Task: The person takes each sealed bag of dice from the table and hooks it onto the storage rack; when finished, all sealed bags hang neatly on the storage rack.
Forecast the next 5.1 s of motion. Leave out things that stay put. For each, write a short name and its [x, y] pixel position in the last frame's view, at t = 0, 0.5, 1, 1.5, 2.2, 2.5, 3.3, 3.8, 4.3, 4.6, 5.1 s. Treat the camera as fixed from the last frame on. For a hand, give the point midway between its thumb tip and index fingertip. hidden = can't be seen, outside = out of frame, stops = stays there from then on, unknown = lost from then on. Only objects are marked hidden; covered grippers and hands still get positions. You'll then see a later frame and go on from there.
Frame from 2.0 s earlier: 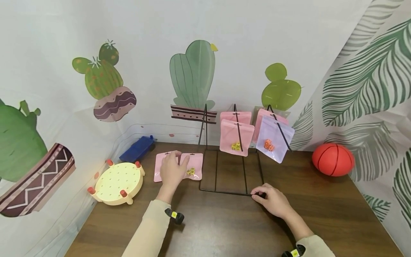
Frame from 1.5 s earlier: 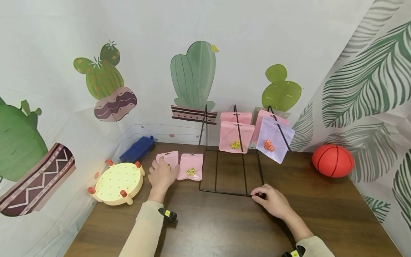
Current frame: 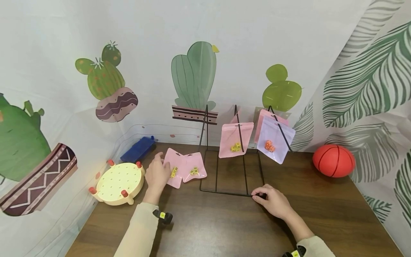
pink bag of yellow dice: [173, 168] [175, 170] [182, 170] [195, 172] [193, 166] [196, 163] [202, 142] [205, 131] stops
left hand: [165, 158] [171, 162] [176, 165] [182, 167] [179, 162] [182, 160] [191, 144] [195, 133] [196, 134] [193, 139] [188, 148]

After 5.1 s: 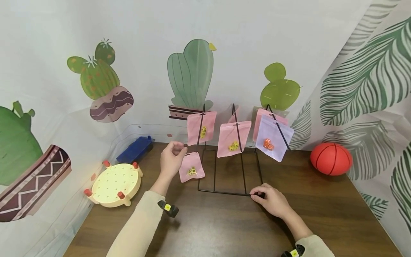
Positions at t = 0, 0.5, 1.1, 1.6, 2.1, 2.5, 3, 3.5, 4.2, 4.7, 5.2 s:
pink bag of yellow dice: [191, 167] [191, 167] [192, 166] [192, 167] [192, 167] [191, 167] [189, 169] [189, 171] [191, 180] hidden hidden
left hand: [185, 147] [181, 160] [187, 164] [187, 164] [185, 166] [181, 163] [178, 164] [179, 168] [178, 168] [180, 164] [182, 160]

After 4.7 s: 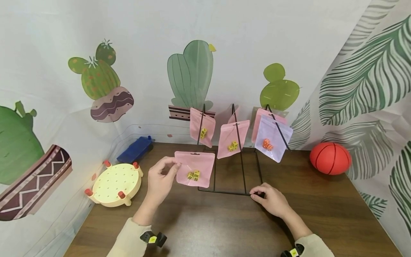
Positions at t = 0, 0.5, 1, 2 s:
pink bag of yellow dice: [195, 169] [196, 164] [200, 151] [202, 140]
left hand: [180, 164] [182, 160] [186, 149] [189, 143]

